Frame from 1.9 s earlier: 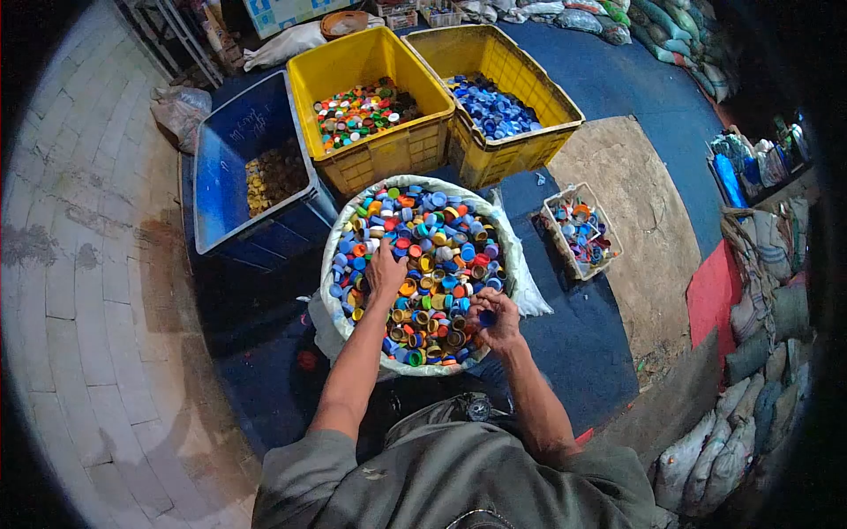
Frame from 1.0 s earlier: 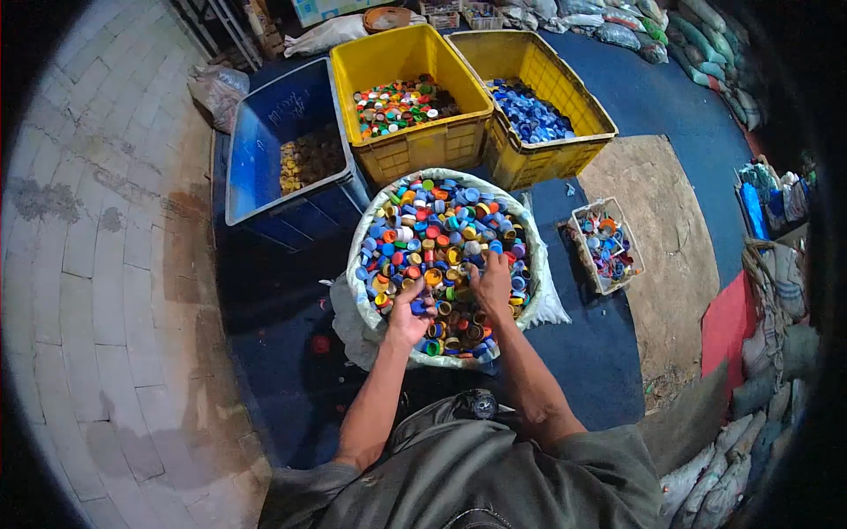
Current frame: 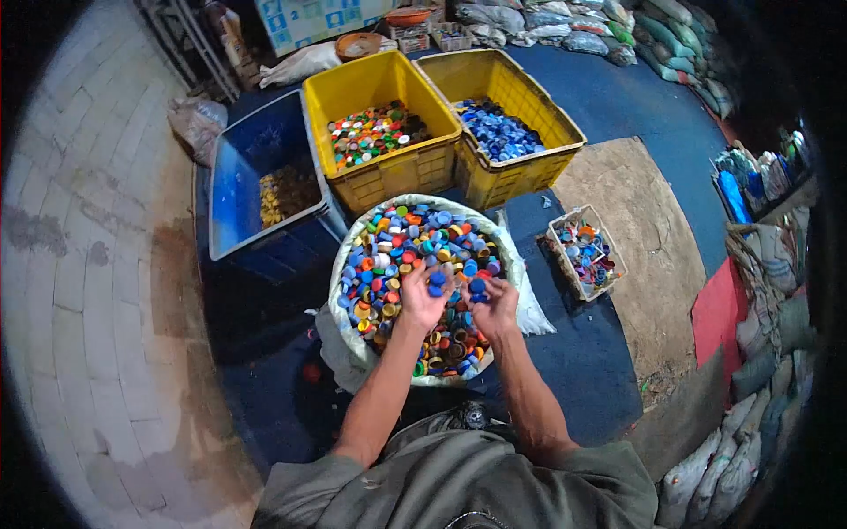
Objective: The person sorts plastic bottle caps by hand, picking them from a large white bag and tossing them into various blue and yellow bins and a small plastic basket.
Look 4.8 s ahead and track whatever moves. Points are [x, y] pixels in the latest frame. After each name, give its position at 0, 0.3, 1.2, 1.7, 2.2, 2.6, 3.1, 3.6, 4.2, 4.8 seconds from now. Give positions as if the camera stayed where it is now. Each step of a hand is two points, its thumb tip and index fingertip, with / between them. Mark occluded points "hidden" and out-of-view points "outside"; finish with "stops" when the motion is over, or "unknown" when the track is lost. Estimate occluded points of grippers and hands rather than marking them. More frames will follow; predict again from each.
bunch of blue bottle caps: hidden hidden hidden hidden [378, 312] [368, 350] [366, 365] hidden hidden [377, 343]
left hand: [421, 261]/[436, 266] [446, 107]/[459, 123] [394, 305]/[380, 287] [398, 298]/[387, 292] [368, 312]/[383, 310] [353, 339]/[369, 333] [362, 348]/[364, 341] [385, 307]/[366, 302] [408, 327]/[388, 309] [388, 336]/[388, 325]
right hand: [494, 279]/[481, 275] [559, 160]/[541, 151] [486, 312]/[493, 291] [476, 333]/[481, 311] [452, 334]/[455, 316] [408, 300]/[408, 275] [403, 299]/[402, 274] [458, 309]/[446, 301] [426, 324]/[434, 312] [418, 331]/[422, 319]

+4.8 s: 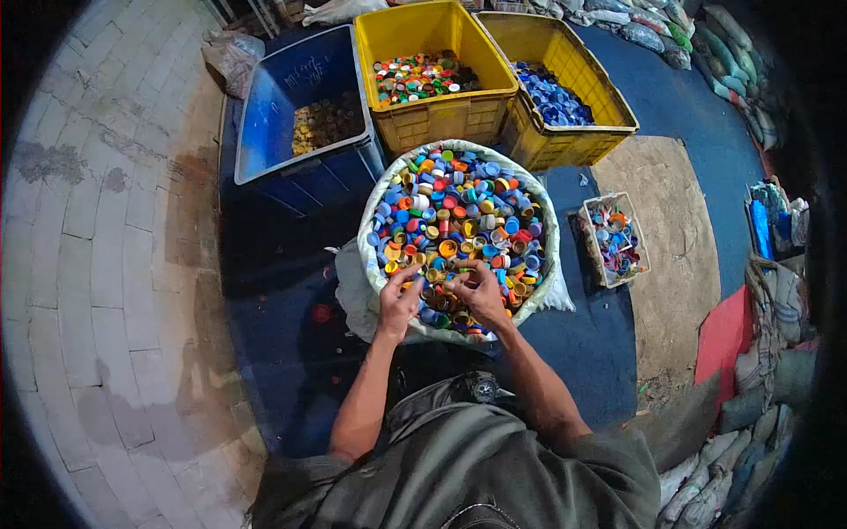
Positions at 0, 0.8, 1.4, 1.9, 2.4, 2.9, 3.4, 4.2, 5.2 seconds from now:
bunch of blue bottle caps: [408, 287] [401, 298] hidden hidden hidden hidden hidden [465, 276] hidden
left hand: [422, 281]/[422, 269] [392, 277]/[402, 273] [453, 257]/[463, 264] [457, 273]/[459, 255] [459, 279]/[461, 261] [459, 275]/[447, 265] [451, 259]/[440, 282] [459, 246]/[477, 253] [462, 173]/[453, 171]
right hand: [453, 281]/[458, 269] [458, 240]/[467, 226] [458, 270]/[468, 251] [461, 280]/[470, 256] [463, 283]/[465, 259] [470, 282]/[477, 261] [470, 284]/[474, 263] [513, 275]/[506, 255] [588, 235]/[588, 226]

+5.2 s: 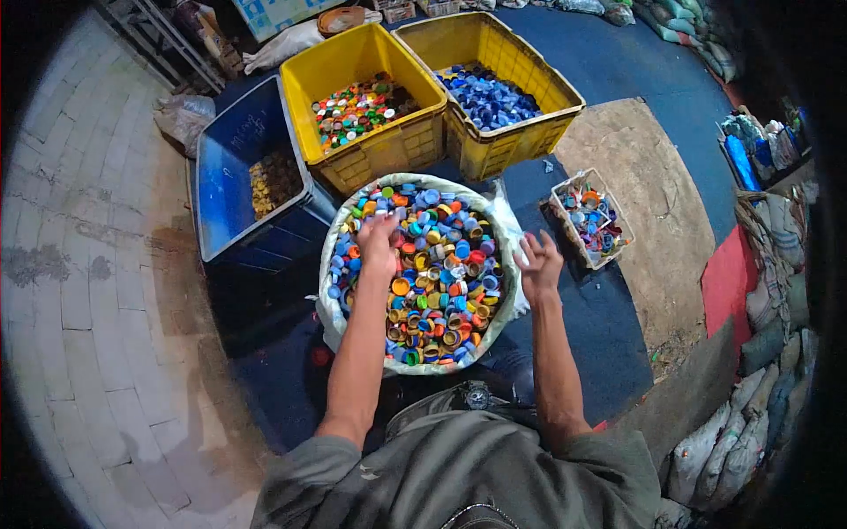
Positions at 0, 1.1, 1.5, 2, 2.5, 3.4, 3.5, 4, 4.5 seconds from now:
left hand: [394, 215]/[386, 215] [389, 278]/[371, 263] [388, 278]/[377, 259] [388, 306]/[393, 304] [384, 317]/[391, 317] [340, 320]/[351, 321] [341, 318]/[351, 320] [352, 297]/[334, 293] [357, 288]/[342, 281]
right hand: [538, 244]/[541, 231] [497, 332]/[507, 311] [488, 330]/[496, 311] [397, 323]/[405, 290] [391, 330]/[400, 294] [426, 300]/[426, 270] [426, 294]/[422, 264] [431, 296]/[432, 267] [480, 312]/[473, 302]

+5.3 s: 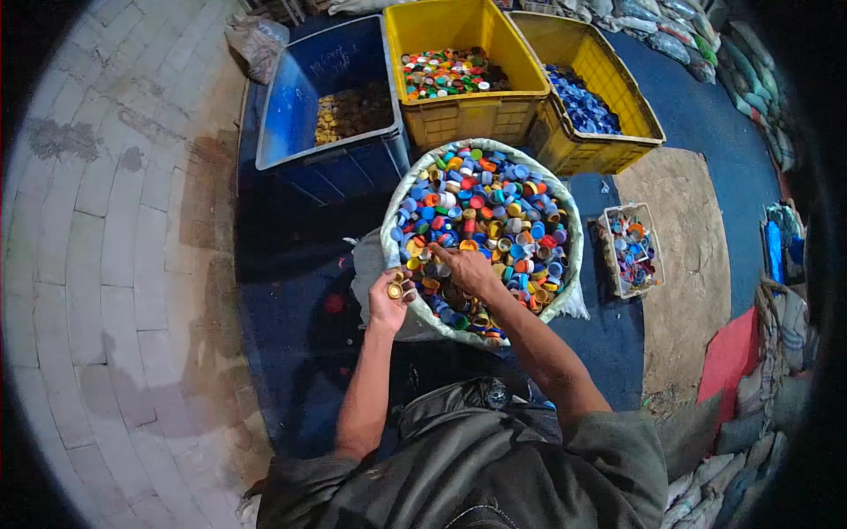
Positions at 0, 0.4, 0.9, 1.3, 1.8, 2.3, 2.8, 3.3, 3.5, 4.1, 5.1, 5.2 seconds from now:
bunch of gold bottle caps: [397, 288] [409, 303] [435, 295] [448, 289] [351, 137] hidden hidden hidden hidden hidden hidden hidden
bunch of gold bottle caps: hidden hidden [515, 290] [511, 305] [383, 130] hidden hidden hidden hidden hidden hidden hidden
bunch of gold and brown bottle caps: hidden hidden hidden hidden hidden hidden hidden hidden [439, 272] [415, 301] hidden hidden
left hand: [389, 273]/[400, 270] [401, 278]/[409, 285] [429, 276]/[444, 278] [431, 270]/[453, 272] [299, 143]/[353, 135] [417, 269]/[406, 260] [457, 282]/[444, 254] [454, 277]/[443, 258] [429, 271]/[425, 262] [403, 287]/[410, 284] [490, 305]/[493, 280] [492, 304]/[496, 279]
right hand: [454, 264]/[436, 243] [449, 262]/[436, 245] [516, 278]/[510, 268] [520, 288]/[506, 284] [420, 119]/[414, 130] [528, 257]/[524, 249] [557, 317]/[557, 317] [521, 316]/[524, 310] [493, 303]/[500, 289] [467, 293]/[485, 273] [574, 336]/[562, 328] [571, 337]/[559, 329]

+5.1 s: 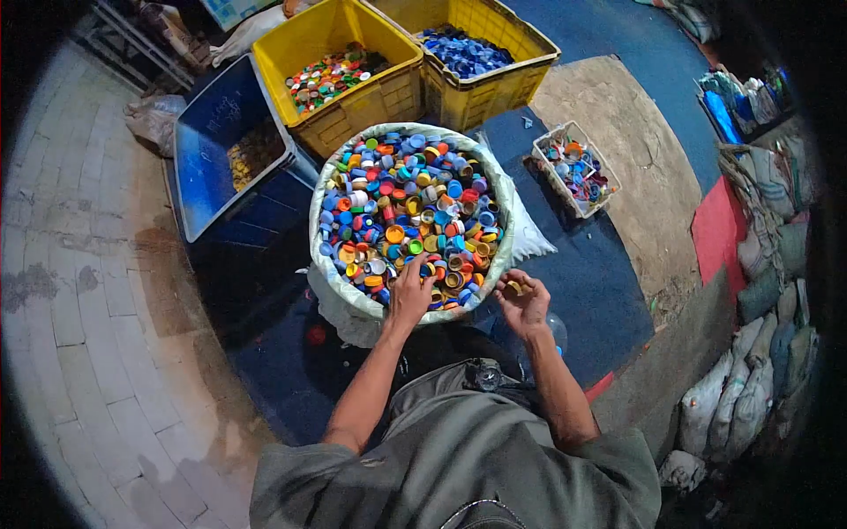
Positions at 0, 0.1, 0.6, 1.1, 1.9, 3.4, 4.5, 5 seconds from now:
bunch of gold and brown bottle caps: hidden hidden hidden [394, 290] [365, 302] hidden hidden hidden
bunch of gold and brown bottle caps: [515, 287] [510, 291] hidden hidden [439, 278] hidden hidden hidden
bunch of light blue bottle caps: hidden hidden hidden hidden hidden [320, 251] [300, 278] [313, 338]
left hand: [432, 279]/[424, 255] [433, 278]/[426, 253] [428, 267]/[415, 250] [380, 273]/[400, 262] [333, 292]/[358, 278] [329, 261]/[300, 240] [291, 281]/[289, 273] [293, 331]/[298, 324]
right hand: [528, 276]/[512, 273] [525, 278]/[510, 275] [476, 275]/[483, 272] [468, 273]/[452, 247] [434, 263]/[427, 257] [435, 265]/[427, 249] [360, 273]/[364, 263] [345, 267]/[343, 250]

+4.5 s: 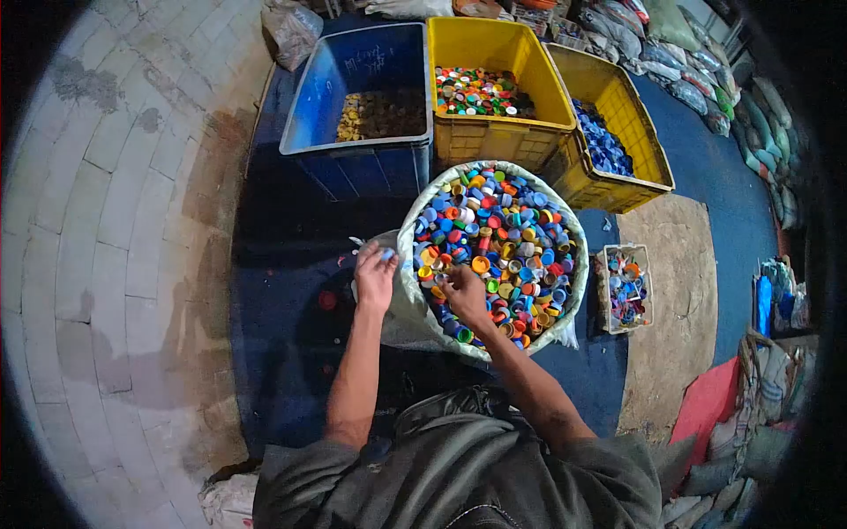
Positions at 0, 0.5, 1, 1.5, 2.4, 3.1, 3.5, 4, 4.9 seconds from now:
bunch of light blue bottle caps: [386, 254] [365, 313] [399, 260] [429, 213] [398, 262] [437, 267] [535, 266] hidden hidden
bunch of blue bottle caps: hidden hidden [447, 266] [500, 294] hidden hidden [563, 292] hidden hidden
left hand: [377, 252]/[377, 244] [350, 296]/[359, 292] [400, 250]/[394, 247] [436, 221]/[426, 201] [388, 250]/[401, 243] [425, 249]/[443, 246] [531, 238]/[542, 249] [549, 154]/[555, 163] [477, 269]/[470, 263]
right hand: [442, 282]/[449, 275] [425, 267]/[432, 252] [438, 268]/[441, 258] [512, 278]/[499, 274] [439, 210]/[451, 195] [495, 222]/[489, 223] [577, 282]/[565, 276] [639, 233]/[626, 227] [548, 310]/[556, 302]

